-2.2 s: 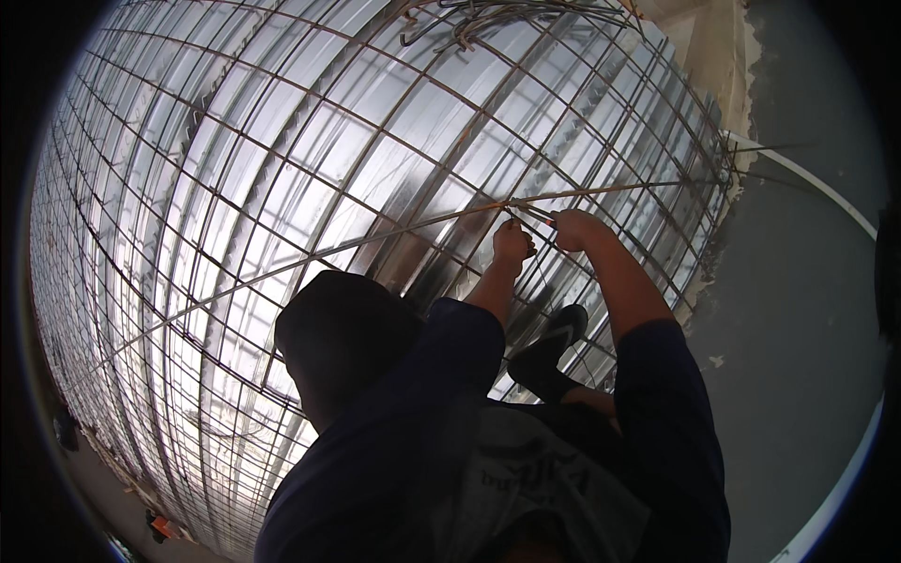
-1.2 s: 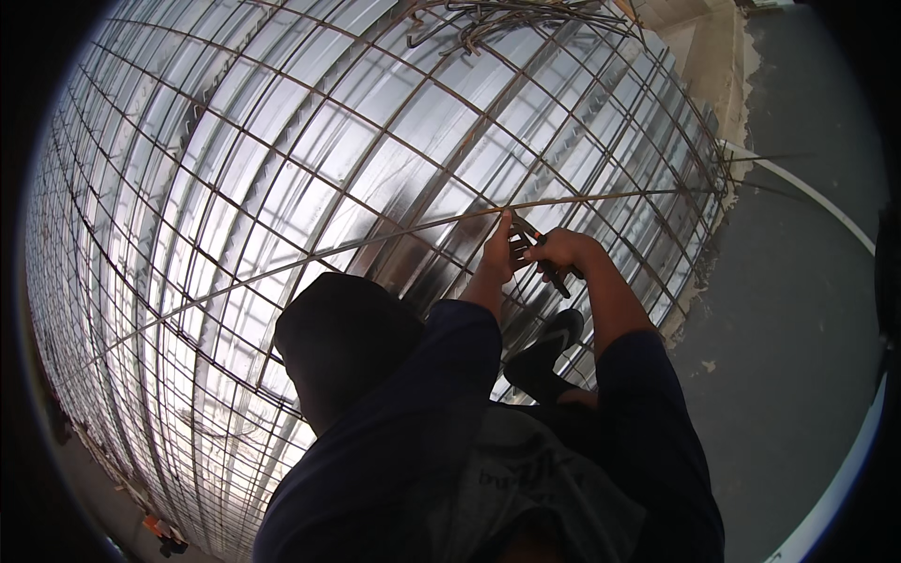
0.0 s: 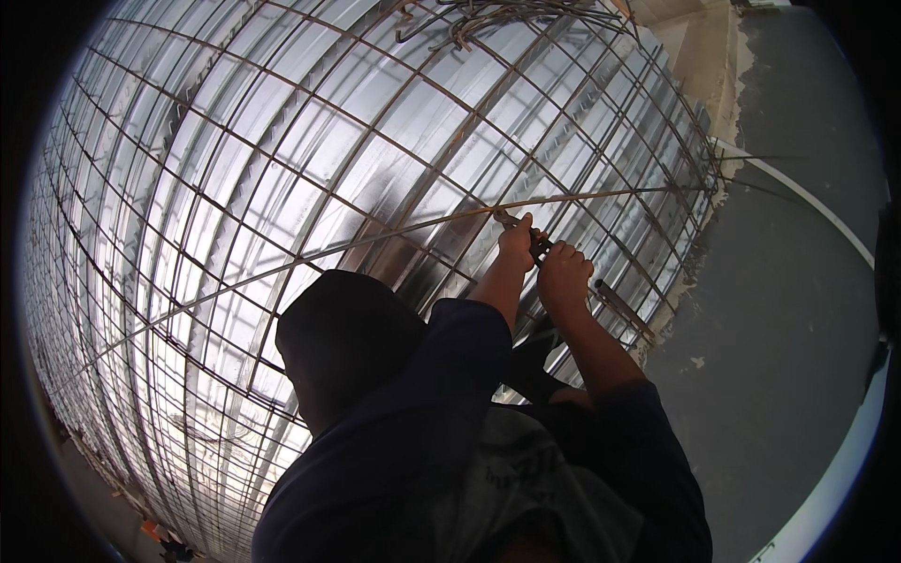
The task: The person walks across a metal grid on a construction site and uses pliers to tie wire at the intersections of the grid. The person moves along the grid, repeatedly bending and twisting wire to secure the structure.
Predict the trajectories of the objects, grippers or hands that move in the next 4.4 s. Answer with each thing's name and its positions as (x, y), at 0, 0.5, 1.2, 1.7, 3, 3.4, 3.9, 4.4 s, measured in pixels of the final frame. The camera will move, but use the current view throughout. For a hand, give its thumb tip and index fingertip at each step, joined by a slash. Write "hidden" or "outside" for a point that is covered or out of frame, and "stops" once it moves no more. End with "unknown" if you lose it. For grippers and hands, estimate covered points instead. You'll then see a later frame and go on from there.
metal pincer pliers with black and orange handles: (536, 242) (537, 231) (524, 255) (528, 254) (545, 232) (525, 259) (540, 250) (539, 238)
left hand: (529, 216)/(530, 224) (514, 223)/(512, 234) (526, 224)/(523, 235) (533, 228)/(528, 239) (536, 217)/(536, 225) (530, 230)/(520, 240) (542, 223)/(523, 236) (535, 224)/(530, 235)
right hand: (553, 266)/(562, 256) (572, 243)/(573, 236) (530, 262)/(529, 274) (536, 262)/(531, 272) (566, 241)/(570, 236) (517, 279)/(517, 289) (551, 274)/(562, 248) (560, 261)/(564, 252)

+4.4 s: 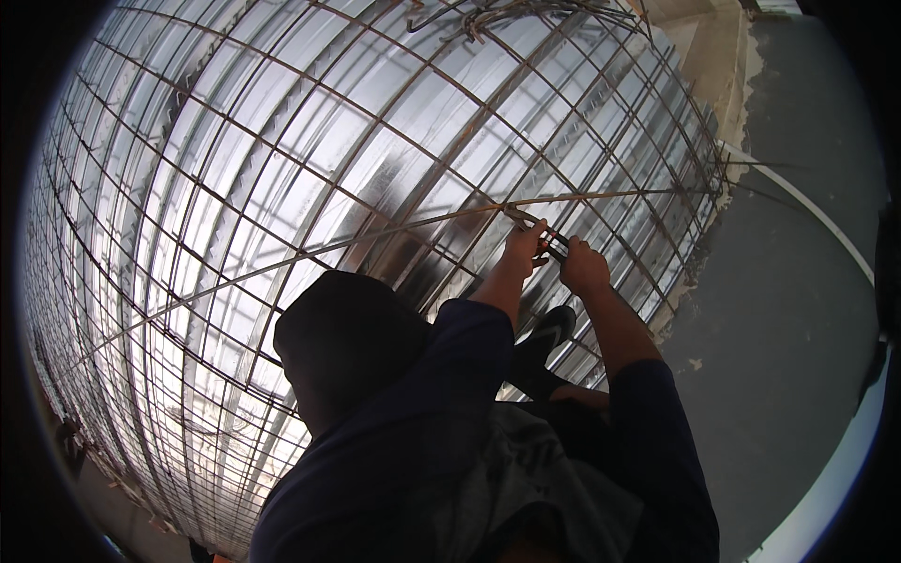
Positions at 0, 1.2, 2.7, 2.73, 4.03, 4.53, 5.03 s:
metal pincer pliers with black and orange handles: (548, 236) (523, 255) (566, 197) (568, 195) (262, 346) stops
thin piece of tie wire: hidden hidden (590, 210) (591, 208) (421, 170) (577, 144) (646, 199)
left hand: (544, 222)/(538, 232) (527, 217)/(525, 232) (585, 188)/(581, 175) (586, 187)/(581, 177) (304, 218)/(307, 203) (493, 129)/(469, 116) (614, 193)/(600, 187)
right hand: (568, 261)/(573, 252) (521, 284)/(519, 291) (598, 219)/(585, 217) (606, 214)/(593, 211) (523, 183)/(528, 180) (617, 230)/(621, 210) (670, 249)/(665, 229)

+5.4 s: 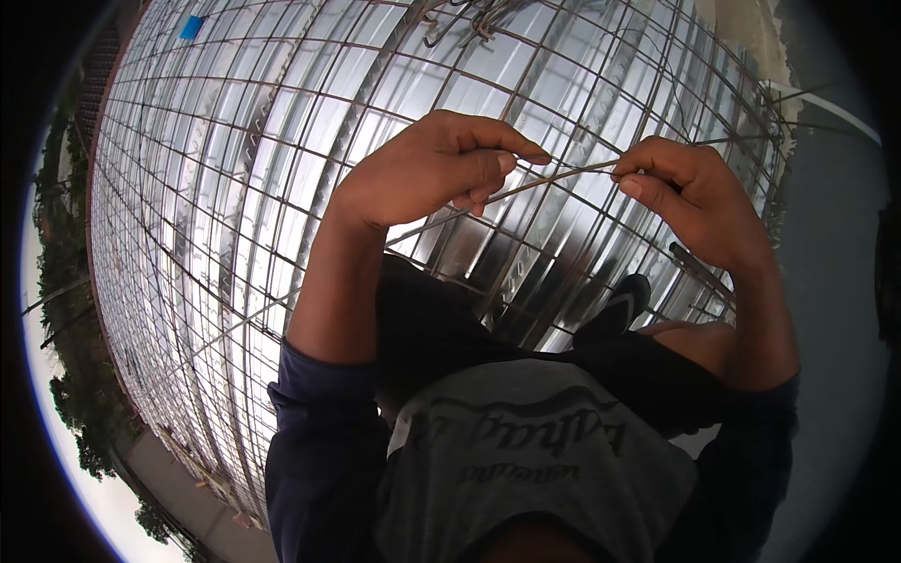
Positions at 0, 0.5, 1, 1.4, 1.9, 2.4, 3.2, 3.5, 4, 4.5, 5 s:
thin piece of tie wire: (580, 167) (568, 177) (558, 165) (530, 149) (582, 112) (404, 77) (323, 80) (301, 83) (351, 49) (374, 82) (395, 113)
left hand: (515, 165)/(543, 162) (516, 184)/(530, 180) (523, 164)/(517, 175) (505, 146)/(505, 147) (310, 271)/(307, 269) (344, 268)/(309, 279) (345, 267)/(312, 276) (344, 276)/(311, 285) (347, 274)/(313, 279) (340, 273)/(303, 280) (357, 277)/(322, 271)
right hand: (628, 176)/(625, 175) (607, 181)/(614, 179) (589, 162)/(593, 166) (574, 150)/(588, 151) (611, 109)/(627, 118) (404, 61)/(433, 50) (276, 37)/(303, 19) (307, 73)/(325, 64) (356, 41)/(373, 35) outside (402, 92)/(411, 91)

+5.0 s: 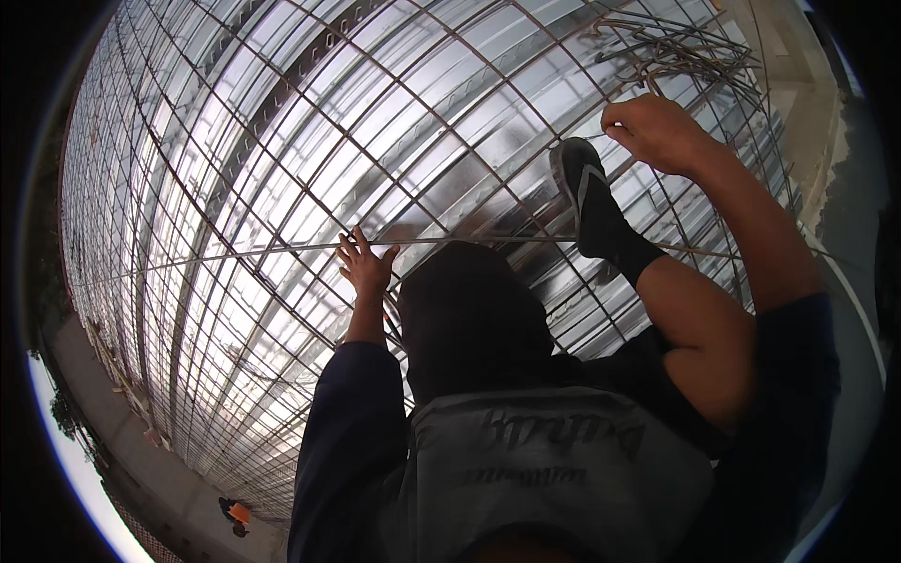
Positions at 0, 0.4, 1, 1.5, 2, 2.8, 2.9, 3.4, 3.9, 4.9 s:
thin piece of tie wire: (588, 137) (491, 222) (480, 231) (452, 237) (461, 230) (455, 234) (454, 234) (453, 239) (456, 243) (455, 251)
left hand: (396, 251)/(354, 229) (403, 250)/(358, 229) (410, 261)/(405, 253) (441, 251)/(433, 230) (445, 236)/(441, 229) (449, 244)/(439, 252) (446, 246)/(438, 254) (447, 253)/(447, 255) (452, 245)/(452, 250) (450, 248)/(457, 242)
right hand: (615, 127)/(617, 128) (513, 212)/(513, 213) (499, 224)/(496, 223) (471, 233)/(474, 232) (478, 224)/(489, 223) (475, 228)/(478, 226) (474, 230)/(478, 229) (469, 235)/(471, 239) (469, 248)/(471, 250) (463, 264)/(468, 263)

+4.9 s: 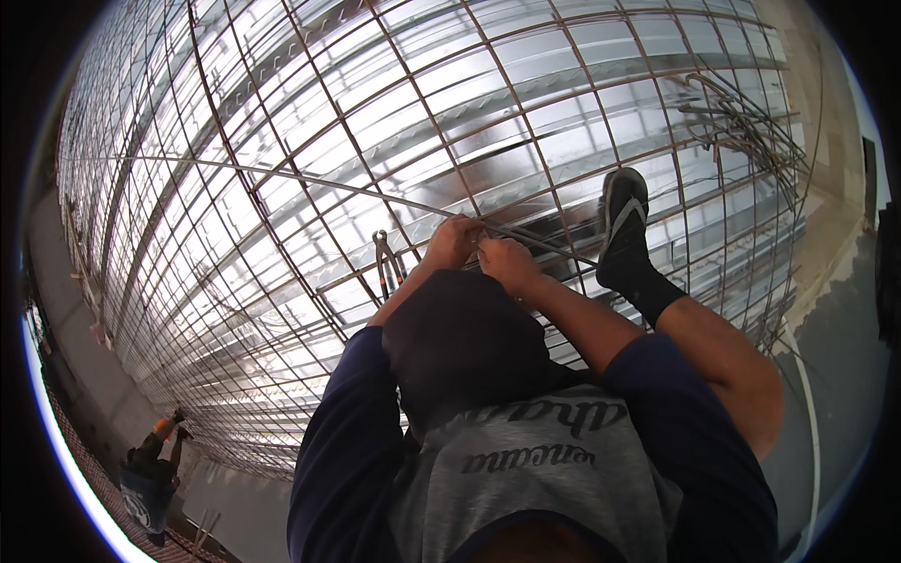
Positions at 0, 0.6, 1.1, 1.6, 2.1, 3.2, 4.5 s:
metal pincer pliers with black and orange handles: (386, 265) (386, 265) (386, 259) (388, 266) (377, 256) (547, 218) (526, 203)
thin piece of tie wire: (480, 236) (490, 216) (476, 223) hidden hidden (488, 242) (483, 233)
left hand: (473, 231)/(481, 227) (477, 229)/(481, 224) (409, 247)/(379, 236) (401, 250)/(381, 246) (397, 242)/(376, 243) (506, 252)/(504, 257) (523, 223)/(534, 232)
right hand: (483, 252)/(486, 252) (508, 232)/(511, 234) (538, 178)/(544, 177) (725, 219)/(728, 211) (714, 289)/(717, 274) (565, 235)/(559, 216) (530, 211)/(526, 182)

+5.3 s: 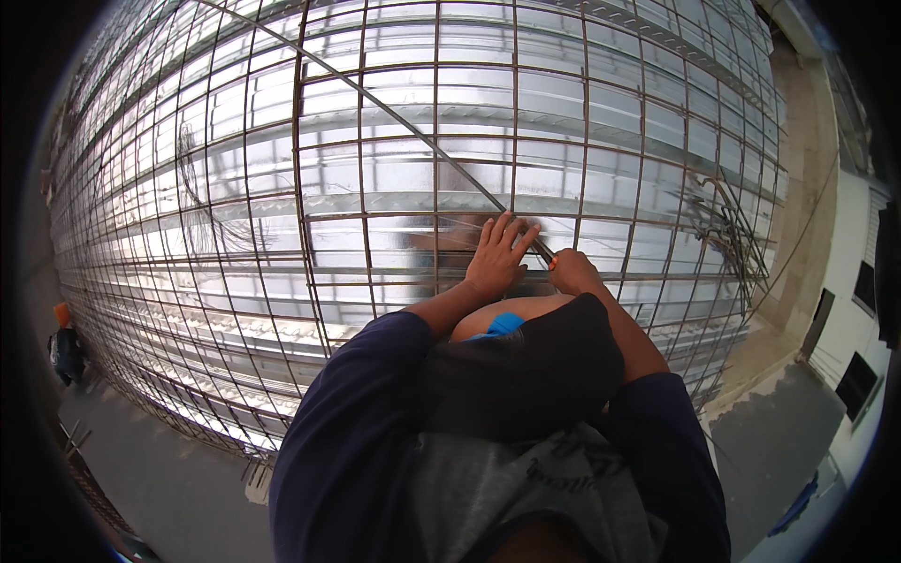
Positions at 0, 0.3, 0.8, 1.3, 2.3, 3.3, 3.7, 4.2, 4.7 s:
metal pincer pliers with black and orange handles: (545, 253) (567, 239) (570, 213) (570, 246) (578, 247) (583, 242) (585, 212) (583, 233) (586, 210)
left hand: (523, 263)/(535, 227) (544, 241)/(550, 225) (547, 227)/(556, 200) (560, 258)/(584, 233) (562, 264)/(582, 238) (576, 254)/(579, 230) (576, 226)/(581, 204) (584, 248)/(584, 223) (584, 230)/(585, 202)
right hand: (554, 268)/(559, 269) (570, 252)/(576, 239) (594, 215)/(594, 201) (578, 265)/(585, 263) (586, 266)/(595, 267) (597, 265)/(607, 266) (607, 209)/(600, 197) (606, 247)/(604, 241) (603, 207)/(597, 190)

